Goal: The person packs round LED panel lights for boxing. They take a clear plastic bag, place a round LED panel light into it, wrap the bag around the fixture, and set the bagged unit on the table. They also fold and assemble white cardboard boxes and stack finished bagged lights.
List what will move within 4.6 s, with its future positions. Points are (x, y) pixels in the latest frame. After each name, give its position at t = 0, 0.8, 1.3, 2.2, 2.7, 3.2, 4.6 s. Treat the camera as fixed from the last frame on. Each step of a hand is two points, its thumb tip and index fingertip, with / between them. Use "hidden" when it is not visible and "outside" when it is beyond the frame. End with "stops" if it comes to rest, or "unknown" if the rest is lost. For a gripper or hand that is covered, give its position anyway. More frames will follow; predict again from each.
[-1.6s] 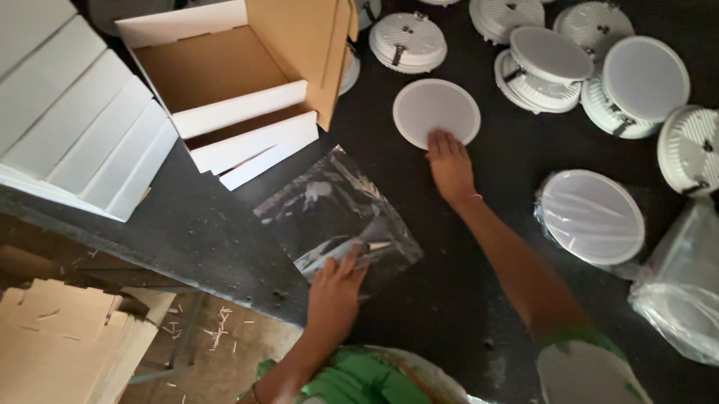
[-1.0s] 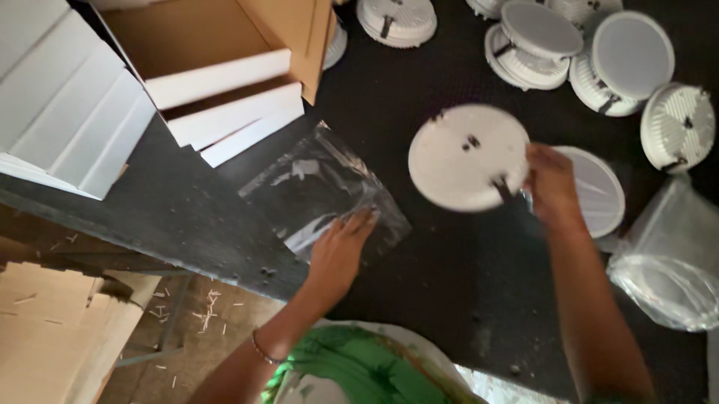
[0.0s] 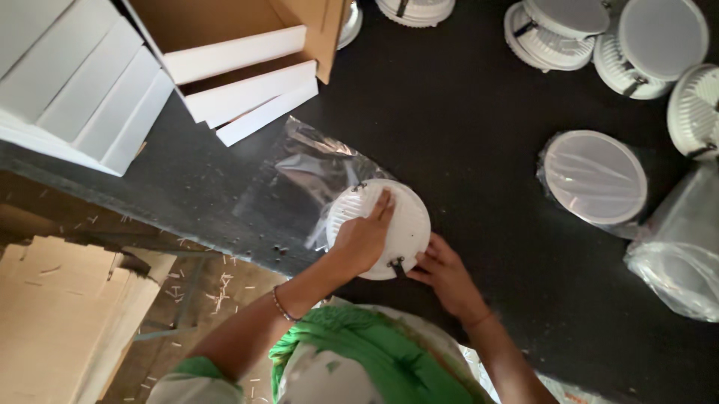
round white LED panel light: (380, 228) (427, 229) (422, 208) (417, 200) (432, 265) (430, 283) (429, 288)
clear plastic bag: (318, 189) (394, 184) (417, 188) (417, 205) (443, 241) (432, 268) (430, 280)
left hand: (376, 235)/(388, 200) (424, 256)/(459, 222) (428, 259)/(465, 224) (415, 256)/(433, 249) (410, 198)/(408, 204) (420, 222)/(415, 216) (416, 253)/(433, 250)
right hand: (420, 254)/(414, 233) (475, 251)/(466, 241) (461, 248)/(453, 236) (453, 240)/(448, 228) (510, 237)/(496, 216) (453, 253)/(443, 240) (445, 239)/(439, 248)

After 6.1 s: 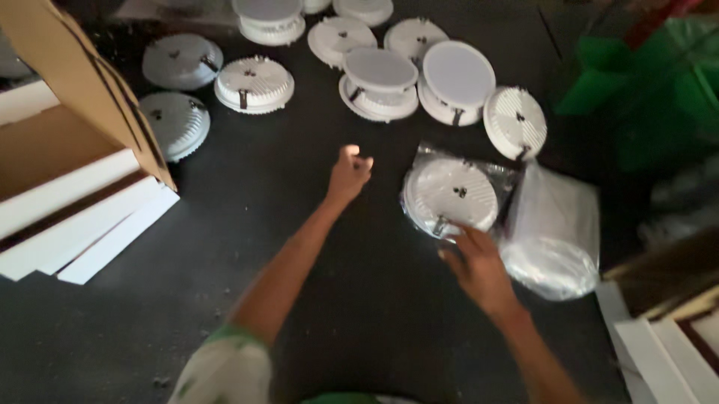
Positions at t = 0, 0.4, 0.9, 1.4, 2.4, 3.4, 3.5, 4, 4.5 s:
round white LED panel light: (380, 70) (380, 70) (360, 93) (286, 212) (343, 226) (368, 295) stops
round white LED panel light: (380, 99) (380, 99) (366, 129) (298, 259) (258, 286) (317, 181) stops
round white LED panel light: (377, 114) (377, 114) (368, 142) (298, 274) (251, 262) stops
left hand: (374, 158)/(358, 146) (365, 100)/(345, 100) (346, 133)/(334, 127) (253, 255)/(246, 238) (197, 302)/(202, 296) (342, 219)/(344, 209) (349, 219)/(352, 209) (442, 262)/(447, 256) (521, 252)/(526, 238)
right hand: (448, 257)/(451, 242) (432, 316)/(433, 308) (417, 314)/(421, 303) (351, 222)/(348, 220) (407, 223)/(402, 228) (439, 281)/(441, 282) (488, 273)/(492, 270) (521, 257)/(528, 252) (528, 242)/(531, 239)

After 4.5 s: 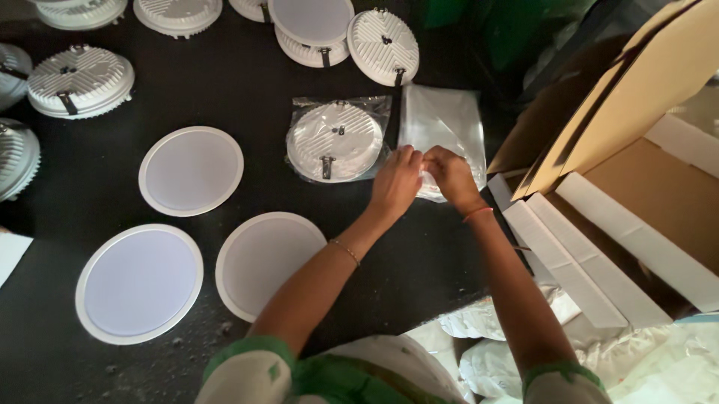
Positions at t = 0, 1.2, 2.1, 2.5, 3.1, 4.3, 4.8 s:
clear plastic bag: (442, 141) (443, 143) (302, 186) (268, 264) (174, 304) outside outside
left hand: (418, 176)/(418, 161) (415, 166)/(412, 164) (259, 116)/(260, 109) (256, 188)/(257, 184) (67, 300)/(63, 302) outside outside
right hand: (423, 164)/(425, 160) (419, 184)/(417, 169) (426, 174)/(429, 175) (361, 201)/(371, 151) (212, 203)/(207, 199) (51, 290)/(44, 295) outside

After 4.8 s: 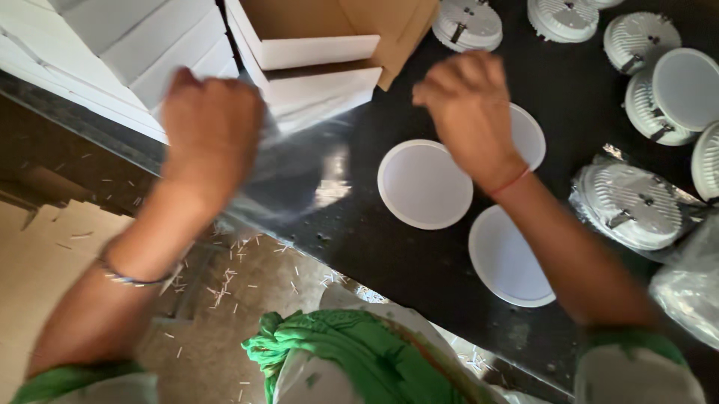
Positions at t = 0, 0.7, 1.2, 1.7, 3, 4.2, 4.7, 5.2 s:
round white LED panel light: (425, 184) (425, 184) (425, 184) (424, 183) (441, 250) (388, 243) (401, 216) (403, 205)
clear plastic bag: (309, 157) (316, 224) (338, 81) (330, 160) (384, 164) (354, 164) (379, 167) (403, 201)
left hand: (257, 105)/(244, 122) (328, 160)/(313, 155) (241, 99)/(237, 60) (312, 190)/(320, 161) (378, 221)/(405, 183) (352, 232)/(385, 203) (359, 239)/(401, 213) (394, 272)/(448, 259)
right hand: (428, 102)/(423, 101) (403, 214)/(401, 215) (424, 111)/(423, 71) (472, 200)/(445, 178) (474, 200)/(463, 205) (415, 265)/(420, 249) (435, 228)/(432, 224) (442, 227)/(440, 220)

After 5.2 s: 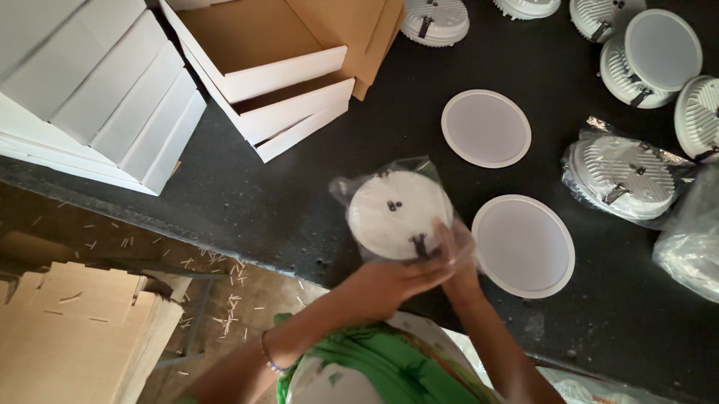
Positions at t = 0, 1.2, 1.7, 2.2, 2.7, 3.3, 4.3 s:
round white LED panel light: (400, 215) (414, 272) (413, 271) (413, 265) (414, 270) (429, 270) (655, 162)
clear plastic bag: (399, 211) (417, 243) (415, 254) (415, 255) (415, 260) (431, 265) (656, 160)
left hand: (403, 289)/(456, 269) (389, 204)/(391, 204) (405, 207)/(400, 200) (468, 275)/(437, 219) (420, 230)/(410, 206) (396, 246)/(417, 230) (440, 250)/(438, 233)
right hand: (442, 228)/(438, 220) (450, 225)/(428, 221) (427, 237)/(413, 229) (423, 223)/(410, 217) (419, 218)/(415, 221) (424, 228)/(421, 232) (663, 195)/(661, 197)

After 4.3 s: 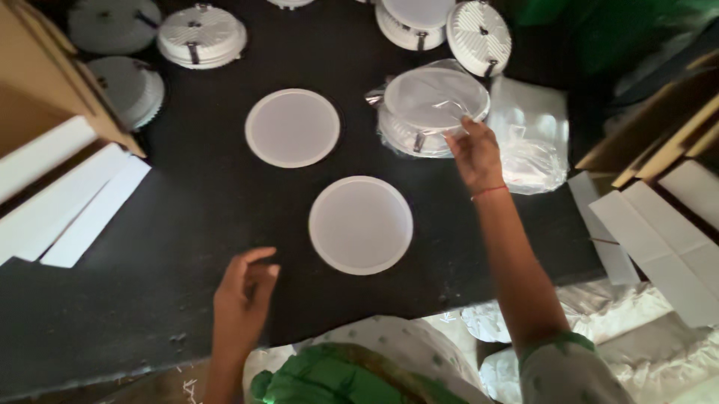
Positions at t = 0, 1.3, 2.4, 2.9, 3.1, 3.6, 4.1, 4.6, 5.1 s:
round white LED panel light: (361, 224) (361, 224) (361, 224) (361, 224) (361, 224) (359, 223) (370, 192) (334, 247) (292, 265)
clear plastic bag: hidden (399, 255) (242, 280) (141, 246) (94, 213) (182, 244) (194, 253) (196, 257) (182, 284)
left hand: (272, 271)/(267, 254) (369, 228)/(361, 221) (140, 268)/(166, 273) (61, 236)/(41, 252) (41, 275)/(27, 271) (222, 292)/(216, 252) (248, 276)/(249, 246) (262, 287)/(254, 239) (271, 303)/(274, 253)
right hand: (465, 121)/(466, 123) (425, 214)/(424, 204) (304, 210)/(299, 211) (206, 164)/(163, 160) (233, 164)/(176, 150) (342, 279)/(335, 234) (404, 225)/(396, 208) (383, 222)/(369, 225) (339, 244)/(329, 246)

